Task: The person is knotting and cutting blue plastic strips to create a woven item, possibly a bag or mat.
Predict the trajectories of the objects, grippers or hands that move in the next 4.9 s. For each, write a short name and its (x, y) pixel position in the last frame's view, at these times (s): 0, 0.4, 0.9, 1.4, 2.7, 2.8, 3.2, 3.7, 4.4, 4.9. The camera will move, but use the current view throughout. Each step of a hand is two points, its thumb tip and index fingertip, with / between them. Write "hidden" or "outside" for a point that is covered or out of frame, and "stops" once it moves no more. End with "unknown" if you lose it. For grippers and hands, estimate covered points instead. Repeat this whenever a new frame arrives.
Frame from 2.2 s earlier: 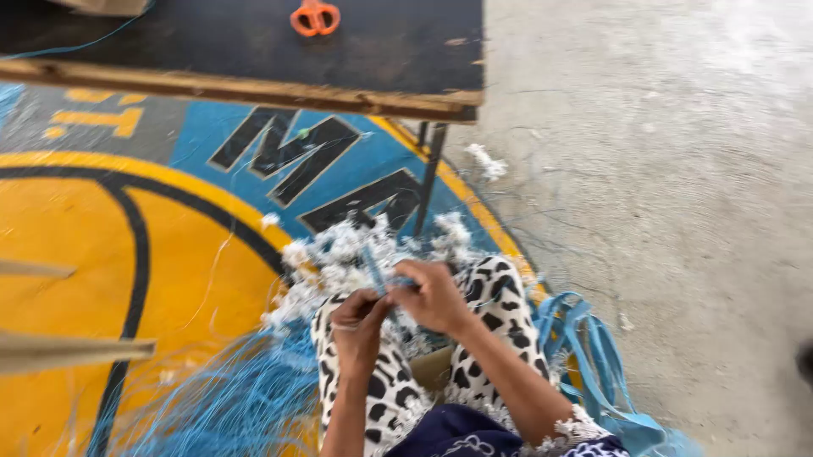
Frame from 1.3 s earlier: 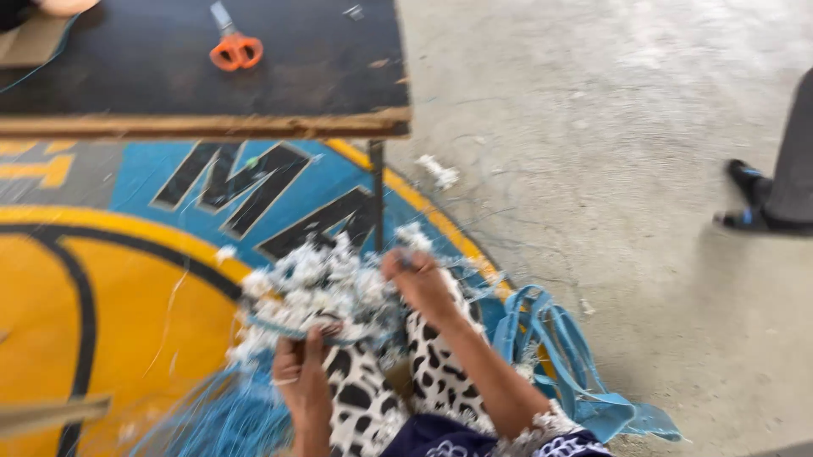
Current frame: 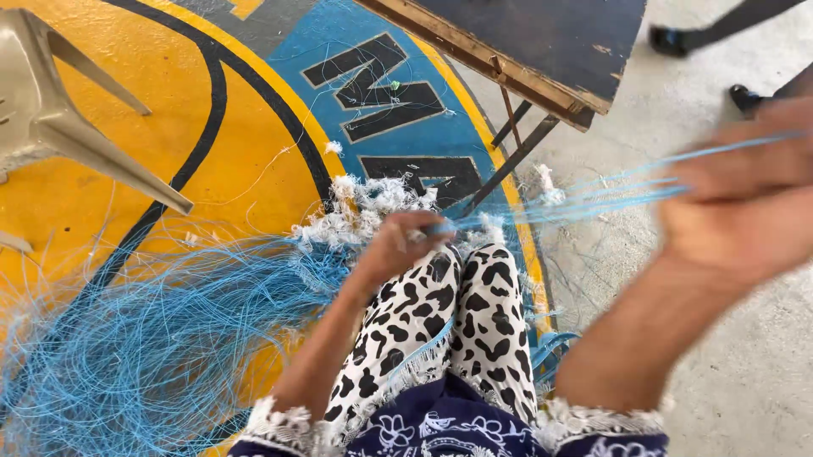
bunch of thin blue plastic strands: (572, 207) (584, 239) (474, 243) (469, 243) (453, 267) (449, 265) (455, 258) stops
left hand: (446, 240)/(451, 232) (111, 198)/(119, 196) (461, 278)/(459, 258) (455, 276)/(454, 302) (458, 256)/(457, 254) (453, 254)/(452, 249) (460, 264)/(458, 264) (455, 259)/(457, 260) (456, 268)/(458, 271) (451, 261)/(458, 265)
right hand: (754, 142)/(753, 169) (722, 219)/(695, 231) (517, 218)/(494, 243) (473, 253)/(461, 237) (445, 281)/(439, 287) (448, 276)/(439, 281) (468, 249)/(462, 252) stops

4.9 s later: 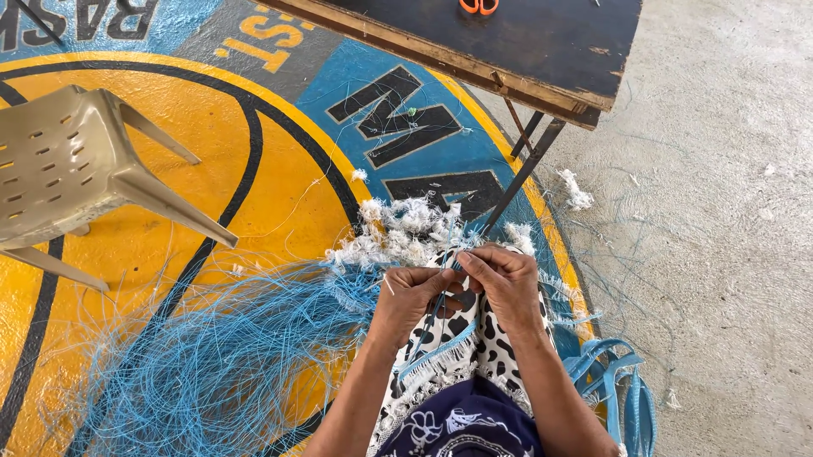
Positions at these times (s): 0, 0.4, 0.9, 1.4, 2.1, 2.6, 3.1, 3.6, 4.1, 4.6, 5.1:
bunch of thin blue plastic strands: (453, 269) (453, 270) (471, 257) (460, 259) (456, 217) (430, 252) (449, 277) (426, 247) (440, 262) (454, 271) (333, 238)
left hand: (450, 271)/(458, 275) (450, 273)/(457, 276) (462, 282)/(464, 288) (440, 282)/(444, 268) (419, 264)/(424, 251) (422, 263)/(419, 287) (444, 299)/(446, 305) (426, 260)/(430, 275) (433, 273)/(432, 293) (428, 302)/(434, 297) (103, 310)/(112, 298)
right hand: (464, 258)/(461, 261) (461, 260)/(459, 259) (468, 266)/(466, 271) (474, 271)/(470, 293) (527, 239)/(523, 243) (439, 290)/(428, 291) (448, 288)/(443, 289) (437, 264)/(434, 251) (447, 267)/(447, 269) (472, 235)/(474, 241) (538, 165)/(536, 174)

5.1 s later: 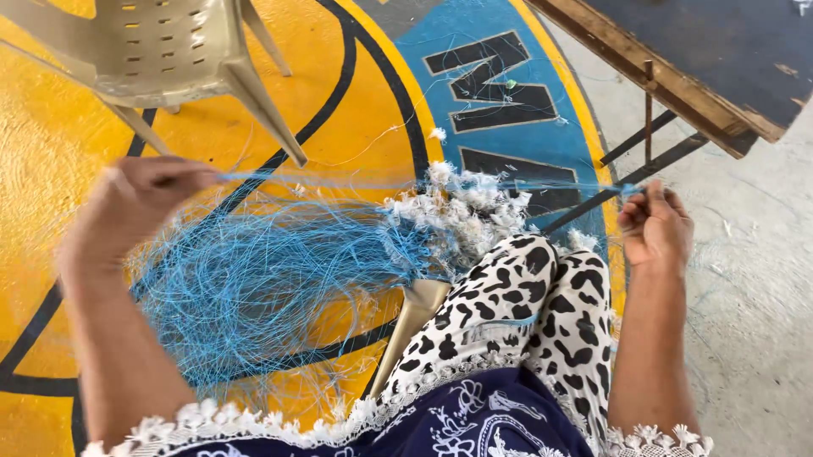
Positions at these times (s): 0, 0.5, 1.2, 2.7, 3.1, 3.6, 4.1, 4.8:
blue woven strip with white fringe: (502, 328) (502, 328) (554, 260) (521, 238) (516, 232) (538, 246) stops
left hand: (207, 181)/(215, 173) (427, 314)/(433, 275) (551, 277)/(559, 264) (521, 236)/(517, 237) (511, 222)/(509, 223) (539, 243)/(536, 243) (545, 256)/(542, 256) (538, 245)/(537, 247)
right hand: (657, 179)/(650, 188) (516, 215)/(520, 203) (564, 257)/(562, 254) (588, 238)/(574, 245) (643, 225)/(619, 241) (607, 224)/(612, 226) (554, 246)/(555, 240) (562, 243)/(556, 246)

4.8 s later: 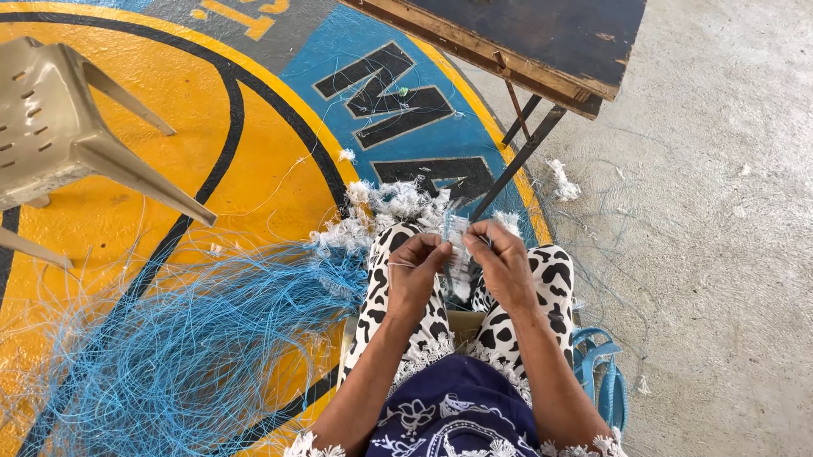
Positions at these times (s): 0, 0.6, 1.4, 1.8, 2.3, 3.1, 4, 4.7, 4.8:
blue woven strip with white fringe: (451, 248) (420, 243) (412, 239) (418, 238) (443, 254) (437, 243) (432, 250) (452, 262) (451, 262)
bunch of thin blue plastic strands: (490, 239) (495, 249) (481, 247) (510, 224) (481, 227) (481, 235) (503, 223) (493, 237) (494, 237)
left hand: (448, 246)/(448, 248) (414, 225)/(412, 230) (401, 226)/(401, 232) (413, 230)/(409, 231) (445, 252)/(440, 253) (438, 237)/(434, 245) (433, 247)/(426, 250) (449, 260)/(444, 263) (449, 259)/(444, 262)
right hand: (468, 239)/(464, 242) (480, 264)/(467, 251) (468, 245)/(462, 270) (527, 200)/(517, 232) (448, 239)/(447, 234) (445, 245)/(441, 241) (481, 230)/(483, 226) (456, 253)/(458, 258) (457, 253)/(461, 259)

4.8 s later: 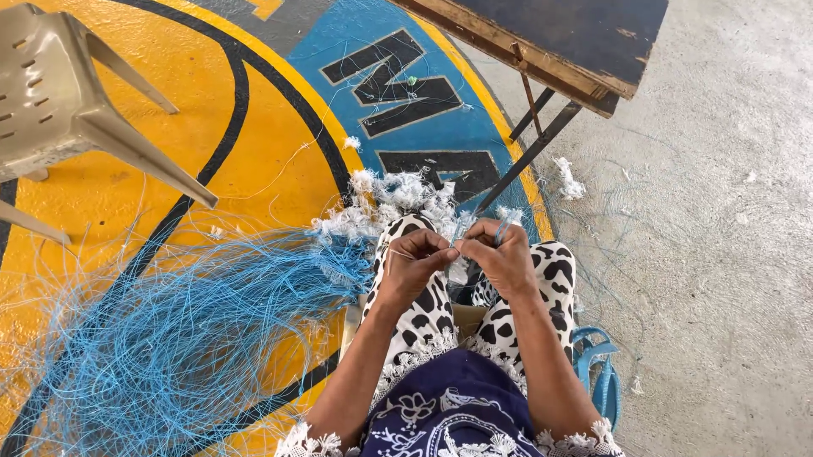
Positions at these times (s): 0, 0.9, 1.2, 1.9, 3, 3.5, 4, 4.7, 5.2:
blue woven strip with white fringe: (456, 254) (443, 256) (429, 320) (446, 362) stops
bunch of thin blue plastic strands: (500, 231) (507, 227) (560, 247) (475, 272) (438, 214) (443, 220) (444, 228) (435, 195) (423, 231)
left hand: (454, 251)/(449, 253) (427, 240)/(421, 242) (393, 337)/(409, 324) (466, 310)/(463, 319) (429, 242)/(418, 216) (429, 238)/(433, 258) (425, 243)/(425, 256) (393, 221)/(397, 220) (420, 239)/(412, 253)
right hand: (462, 245)/(466, 251) (529, 210)/(515, 228) (633, 163)/(615, 188) (537, 168)/(519, 201) (446, 204)/(418, 196) (475, 197)/(456, 178) (465, 218)/(455, 189) (492, 228)/(484, 241) (435, 260)/(431, 270)

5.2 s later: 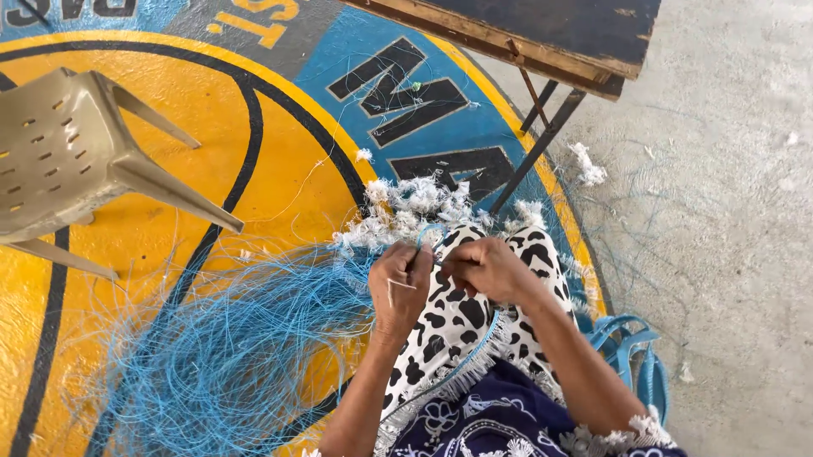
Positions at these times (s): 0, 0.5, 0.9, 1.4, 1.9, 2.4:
bunch of thin blue plastic strands: (429, 239) (445, 264) (447, 249) (444, 255) (445, 276) (396, 298)
left hand: (426, 248)/(421, 262) (445, 281)/(450, 281) (442, 264)/(440, 267) (436, 267)/(443, 282) (424, 294)/(418, 304) (343, 312)/(350, 311)
right hand: (446, 265)/(443, 276) (451, 258)/(446, 254) (451, 252)/(453, 251) (449, 266)/(451, 269) (464, 257)/(471, 254) (440, 281)/(442, 273)

